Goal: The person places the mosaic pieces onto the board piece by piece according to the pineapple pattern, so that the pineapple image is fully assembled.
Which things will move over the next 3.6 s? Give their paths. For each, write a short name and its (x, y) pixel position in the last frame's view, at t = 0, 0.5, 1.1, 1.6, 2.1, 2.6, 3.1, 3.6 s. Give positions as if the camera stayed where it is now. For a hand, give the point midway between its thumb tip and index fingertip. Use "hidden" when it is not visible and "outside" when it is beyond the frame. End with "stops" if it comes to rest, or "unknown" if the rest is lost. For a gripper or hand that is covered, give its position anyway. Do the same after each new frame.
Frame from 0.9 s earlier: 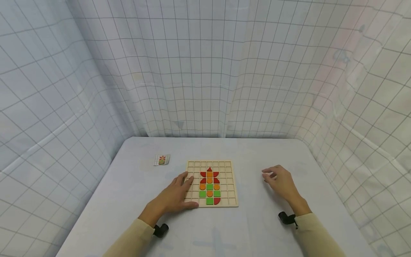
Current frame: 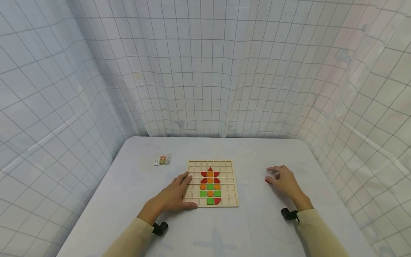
red quarter-circle mosaic piece: (268, 181) (269, 181) (259, 181) (243, 183) (222, 190) (208, 198) (204, 200) (203, 200)
right hand: (260, 174) (259, 180) (250, 182) (235, 186) (215, 192) (200, 199) (196, 202) (196, 202)

